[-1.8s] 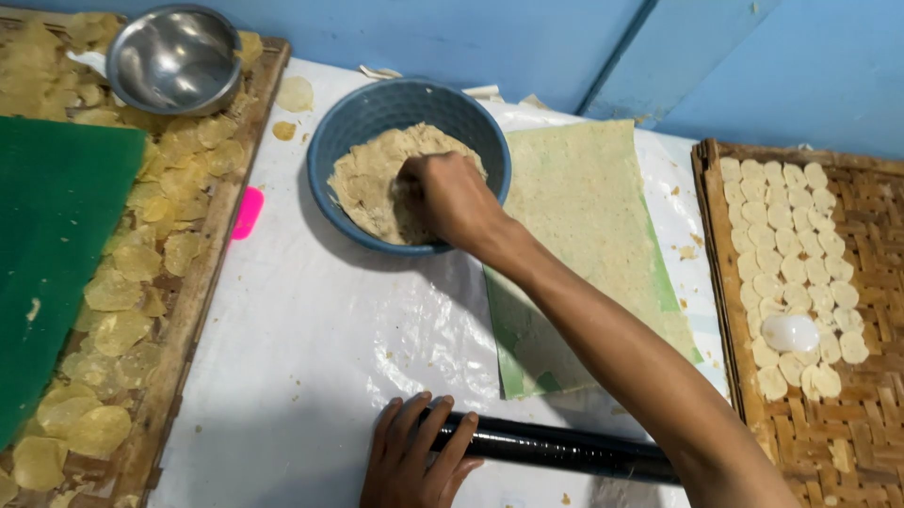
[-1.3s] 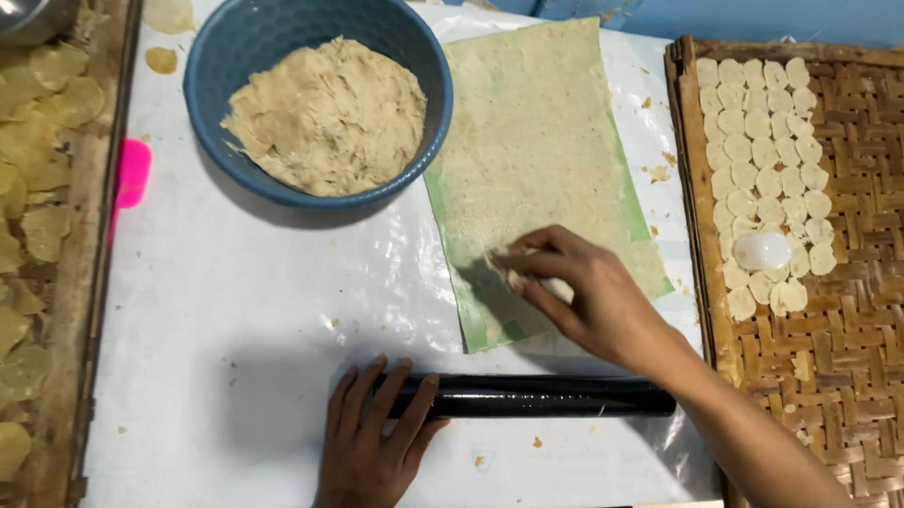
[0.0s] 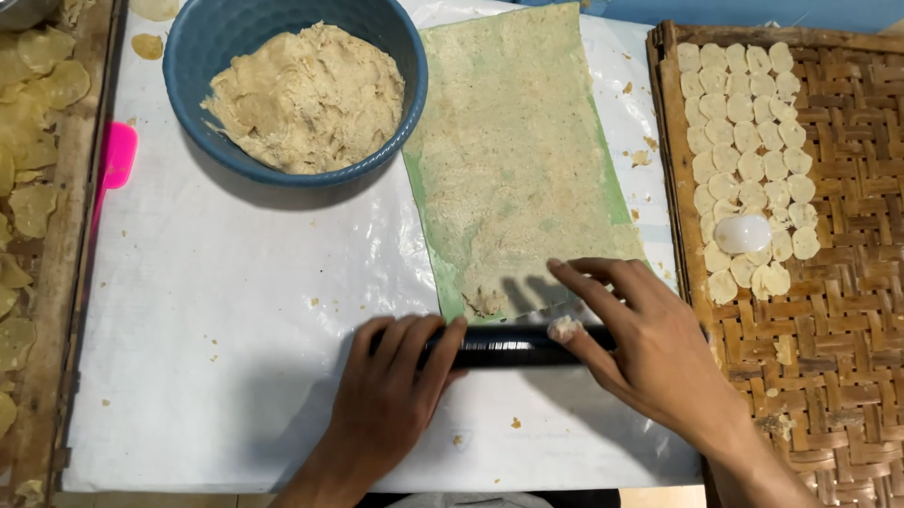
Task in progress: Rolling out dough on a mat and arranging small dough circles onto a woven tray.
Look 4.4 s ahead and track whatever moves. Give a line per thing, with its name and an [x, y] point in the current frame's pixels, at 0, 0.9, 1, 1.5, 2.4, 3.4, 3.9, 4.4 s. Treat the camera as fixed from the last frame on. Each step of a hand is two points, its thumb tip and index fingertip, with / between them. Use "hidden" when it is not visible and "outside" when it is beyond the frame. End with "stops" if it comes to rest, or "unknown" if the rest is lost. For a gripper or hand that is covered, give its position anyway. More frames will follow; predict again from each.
black rolling pin: [516, 346] [525, 278] [529, 286] [535, 335] [541, 399] stops
left hand: [463, 366]/[459, 317] [478, 305]/[453, 242] [467, 326]/[456, 259] [457, 365]/[429, 304] [450, 425]/[439, 408] [464, 430]/[447, 409] [464, 428]/[446, 409] [467, 429]/[460, 377]
right hand: [557, 325]/[554, 265] [531, 264]/[539, 209] [534, 284]/[551, 224] [549, 372]/[556, 316] [511, 406]/[485, 372] [470, 276]/[466, 247] [475, 298]/[473, 277] [484, 308]/[475, 264]

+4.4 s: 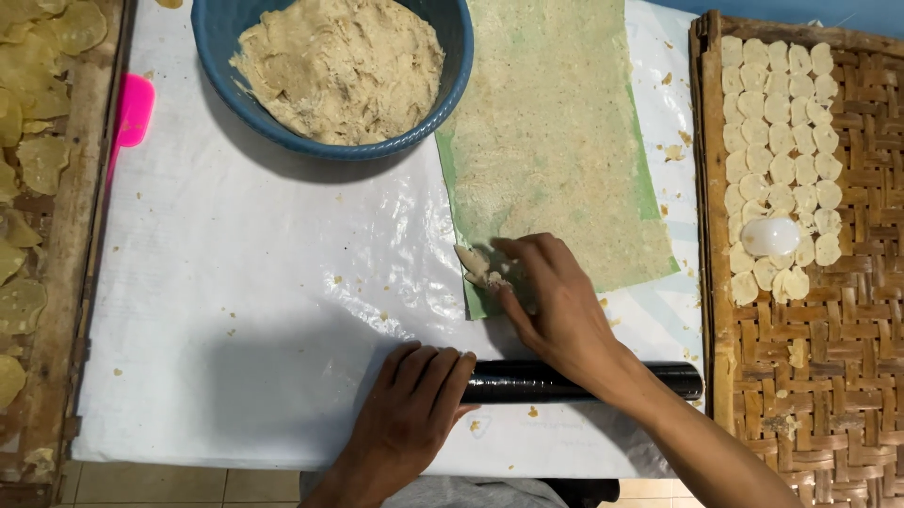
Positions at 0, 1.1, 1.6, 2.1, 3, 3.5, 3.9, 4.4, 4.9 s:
black rolling pin: [551, 381] [560, 397] [558, 402] [548, 279] [523, 219] [527, 234] [542, 277] [543, 299] [539, 256]
left hand: [472, 406]/[472, 355] [482, 415]/[484, 364] [483, 415]/[484, 367] [466, 312]/[446, 251] [460, 229]/[435, 163] [459, 252]/[426, 182] [453, 336]/[444, 276] [445, 334]/[451, 285] [467, 267]/[441, 204]
right hand: [501, 287]/[495, 242] [498, 293]/[485, 237] [476, 271]/[482, 259] [540, 253]/[543, 224] [521, 167]/[551, 111] [527, 194]/[552, 135] [550, 281]/[570, 222] [544, 323]/[571, 252] [545, 258]/[569, 198]

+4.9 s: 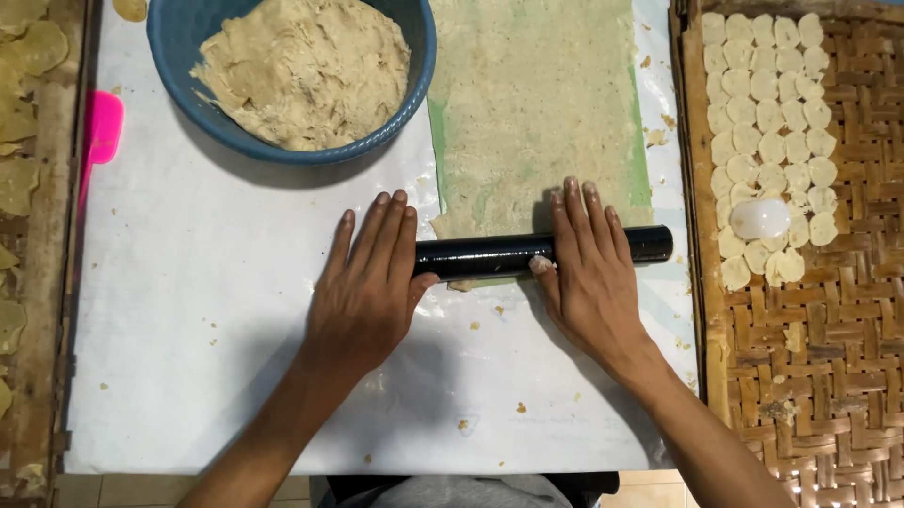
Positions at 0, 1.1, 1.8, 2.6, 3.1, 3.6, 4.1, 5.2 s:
black rolling pin: [520, 255] [528, 352] [526, 354] [529, 345] [529, 352] [530, 283] [529, 233] [531, 356]
left hand: [443, 271]/[414, 207] [430, 376]/[422, 349] [429, 378]/[426, 351] [433, 367]/[429, 325] [445, 376]/[435, 321] [454, 309]/[442, 253] [457, 230]/[436, 165] [430, 374]/[414, 337]
right hand: [529, 256]/[552, 192] [468, 364]/[458, 312] [472, 289]/[461, 261] [482, 365]/[453, 345] [468, 298]/[462, 270] [542, 271]/[538, 240] [527, 205]/[522, 162] [520, 385]/[528, 342]

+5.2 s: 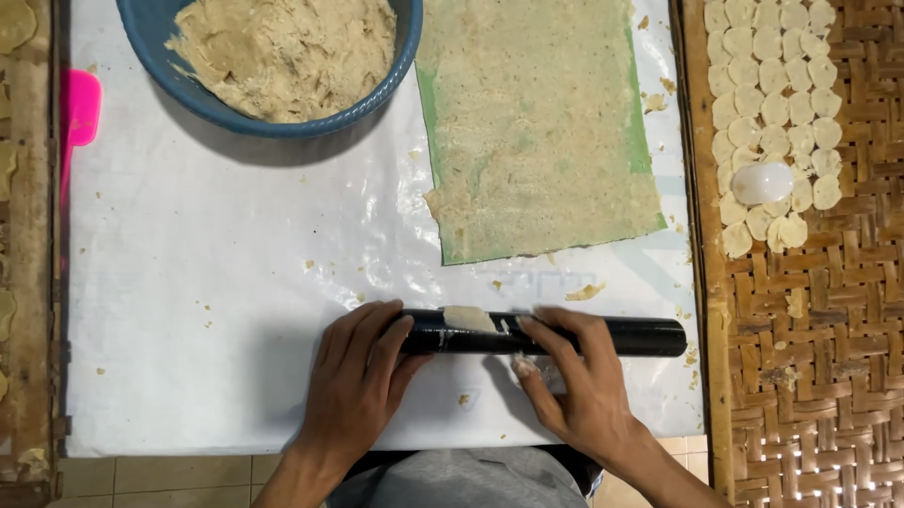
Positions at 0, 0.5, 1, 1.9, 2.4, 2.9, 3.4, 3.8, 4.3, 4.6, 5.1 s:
black rolling pin: [528, 333] [528, 344] [522, 343] [532, 346] [531, 367] [519, 396] [523, 399] [522, 393] [531, 391] [537, 244] [527, 174]
green mat covered with thin dough: [534, 99] [534, 99] [534, 99] [534, 111] [556, 181] [565, 199] stops
left hand: [429, 355]/[410, 318] [424, 365]/[414, 337] [432, 367]/[418, 337] [437, 370]/[419, 336] [437, 393]/[436, 340] [413, 409]/[418, 380] [425, 420]/[418, 378] [426, 412]/[420, 372] [429, 415]/[421, 379] [439, 260]/[426, 224] [445, 189]/[431, 128]
right hand: [519, 363]/[525, 319] [471, 348]/[451, 327] [460, 178]/[464, 160] outside [451, 35]/[467, 11] [481, 256]/[479, 242] [487, 277]/[483, 265] [498, 227]/[488, 210] [496, 218]/[490, 157] [558, 202]/[547, 166] [529, 165]/[525, 108]

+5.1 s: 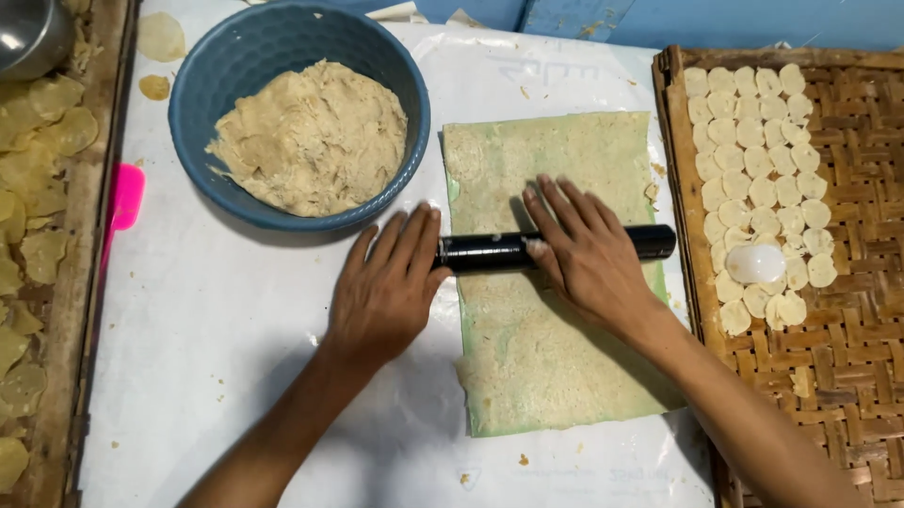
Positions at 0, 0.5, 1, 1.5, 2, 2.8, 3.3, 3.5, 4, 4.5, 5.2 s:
black rolling pin: [525, 250] [529, 252] [532, 252] [531, 277] [536, 286] [536, 304] [531, 325] [528, 333] [552, 357] [553, 283] [520, 310]
left hand: [450, 265]/[438, 213] [461, 272]/[439, 206] [468, 279]/[446, 218] [460, 317]/[446, 252] [457, 337]/[445, 272] [454, 308]/[433, 240] [455, 375]/[437, 297] [448, 397]/[434, 320] [430, 368]/[440, 320] [435, 289]/[438, 247] [464, 364]/[442, 284]
right hand: [528, 241]/[523, 191] [528, 247]/[533, 188] [539, 248]/[541, 194] [545, 275]/[556, 215] [560, 301]/[569, 238] [596, 263]/[609, 204] [574, 332]/[596, 271] [580, 364]/[598, 303] [673, 391]/[692, 334] [674, 296]/[685, 225] [597, 322]/[607, 267]

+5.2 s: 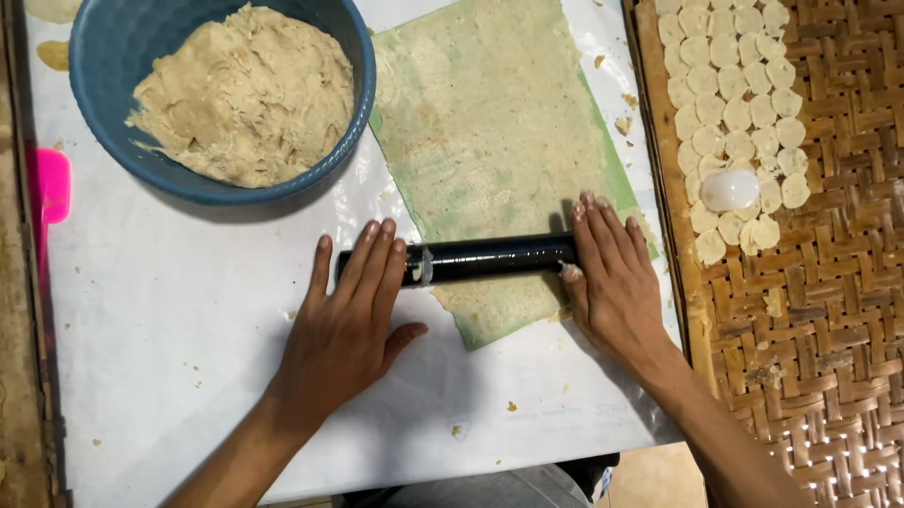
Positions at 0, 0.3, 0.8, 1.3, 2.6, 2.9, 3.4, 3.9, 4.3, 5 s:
black rolling pin: [487, 260] [489, 272] [493, 280] [488, 308] [486, 381] [487, 393] [487, 398] [495, 393] [499, 376] [493, 388]
left hand: [432, 322]/[400, 241] [418, 364]/[400, 288] [437, 333]/[387, 241] [414, 382]/[389, 311] [383, 416]/[341, 355] [374, 421]/[365, 377] [376, 413]/[372, 375] [384, 403]/[372, 350] [389, 382]/[386, 342] [391, 374]/[375, 372]
right hand: [568, 264]/[578, 205] [567, 311]/[577, 252] [554, 278]/[569, 214] [555, 346]/[563, 288] [558, 430]/[563, 397] [541, 431]/[547, 381] [469, 414]/[451, 373] [435, 434]/[427, 362] [444, 420]/[420, 395] [513, 380]/[491, 356]

